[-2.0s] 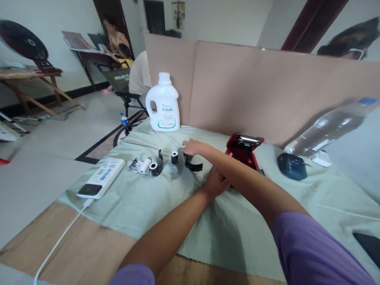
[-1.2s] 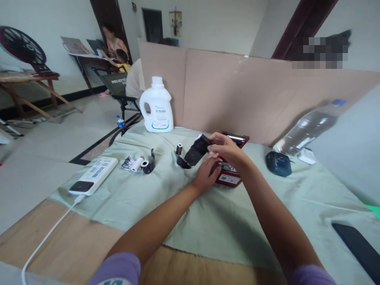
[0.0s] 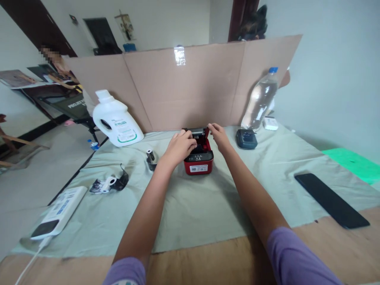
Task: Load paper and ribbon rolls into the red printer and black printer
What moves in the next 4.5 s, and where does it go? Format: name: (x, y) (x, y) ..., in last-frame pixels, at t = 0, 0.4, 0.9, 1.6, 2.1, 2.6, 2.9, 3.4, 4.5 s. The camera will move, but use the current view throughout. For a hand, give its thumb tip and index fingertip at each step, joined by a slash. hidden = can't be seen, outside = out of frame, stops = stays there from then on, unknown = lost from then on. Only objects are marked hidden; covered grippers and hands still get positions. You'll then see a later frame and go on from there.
red printer with black lid: (198, 157) (199, 157) (199, 156) (198, 155) (198, 155) (198, 154) (199, 155) (198, 154) (129, 145)
black roll with white core: (151, 157) (151, 157) (151, 157) (151, 157) (151, 157) (151, 154) (139, 161) (136, 164) (136, 164)
left hand: (196, 145)/(196, 147) (199, 148)/(199, 149) (185, 150)/(185, 134) (186, 148)/(183, 136) (188, 150)/(185, 136) (154, 152)/(152, 147) (139, 159)/(142, 154) (191, 147)/(193, 149) (118, 145)/(119, 140)
right hand: (209, 126)/(206, 128) (209, 146)/(206, 137) (209, 146)/(205, 138) (211, 143)/(206, 138) (209, 146)/(206, 139) (209, 146)/(206, 139) (210, 146)/(206, 139) (209, 160)/(209, 142) (127, 153)/(133, 132)

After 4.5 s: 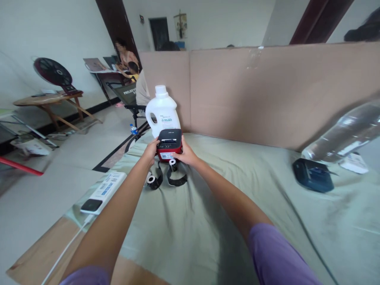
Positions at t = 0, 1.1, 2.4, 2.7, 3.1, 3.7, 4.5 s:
small black printer: (313, 175) hidden (242, 183) (243, 184) (243, 184) (252, 191) (254, 196)
white paper roll with printed tail: (143, 179) (143, 179) hidden (141, 172) stops
left hand: (160, 141)/(161, 136) (266, 226)/(261, 204) unknown

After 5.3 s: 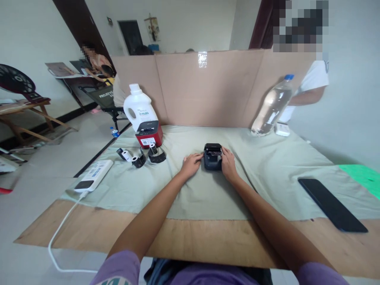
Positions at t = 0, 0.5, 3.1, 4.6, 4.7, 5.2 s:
black roll with white core: (153, 150) (153, 150) (157, 144) (211, 144) (213, 146) (211, 153)
right hand: (223, 155)/(219, 146) (219, 146)/(216, 146) (157, 144)/(157, 142) (214, 142)/(214, 137) (213, 144)/(213, 139) (212, 149)/(209, 147)

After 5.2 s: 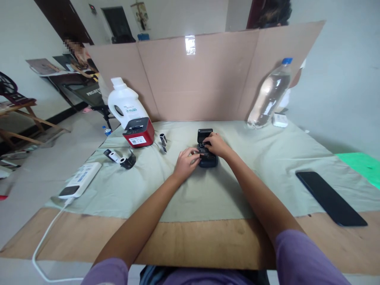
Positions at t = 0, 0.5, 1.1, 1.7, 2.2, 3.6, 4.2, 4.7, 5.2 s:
red printer with black lid: (139, 133) (139, 133) (139, 133) (139, 133) (139, 133) (139, 133) (139, 131) (161, 110) (194, 135)
small black printer: (207, 154) (207, 154) (207, 154) (207, 154) (208, 154) (248, 133) stops
left hand: (200, 158)/(203, 157) (202, 158)/(204, 159) (202, 160)/(206, 159) (202, 160)/(205, 160) (202, 158)/(204, 156) (214, 131)/(211, 117) (128, 132)/(130, 131) (147, 109)/(150, 106) (182, 137)/(185, 132)
right hand: (206, 145)/(202, 143) (208, 140)/(207, 136) (211, 140)/(209, 139) (212, 148)/(209, 147) (209, 150)/(211, 143) (259, 114)/(253, 115) (143, 141)/(148, 131) (162, 120)/(170, 102) (196, 145)/(204, 128)

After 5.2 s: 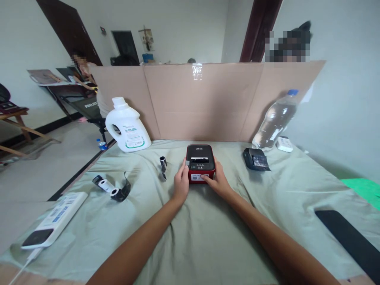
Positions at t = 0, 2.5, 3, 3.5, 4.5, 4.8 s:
black roll with white core: (118, 194) (118, 194) (111, 192) (173, 155) (186, 156) (187, 155)
right hand: (201, 175)/(210, 154) (151, 156)/(147, 152) (117, 190)/(105, 194) (175, 163)/(173, 154) (192, 160)/(187, 153) (192, 160)/(188, 152)

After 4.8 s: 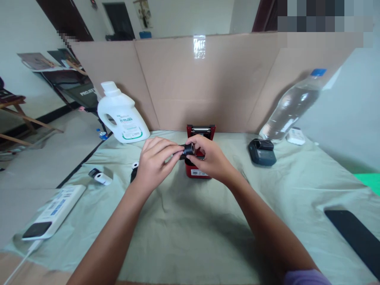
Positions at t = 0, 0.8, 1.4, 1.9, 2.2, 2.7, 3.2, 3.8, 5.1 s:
black roll with white core: (185, 150) (183, 150) (186, 156) (199, 146) (203, 142) (202, 142) (200, 141) (203, 141) (199, 151)
right hand: (191, 156)/(186, 147) (191, 155)/(184, 147) (190, 160)/(184, 151) (199, 140)/(198, 138) (204, 133)/(204, 138) (203, 135)/(202, 139) (202, 132)/(204, 139) (206, 131)/(205, 137) (200, 142)/(201, 144)

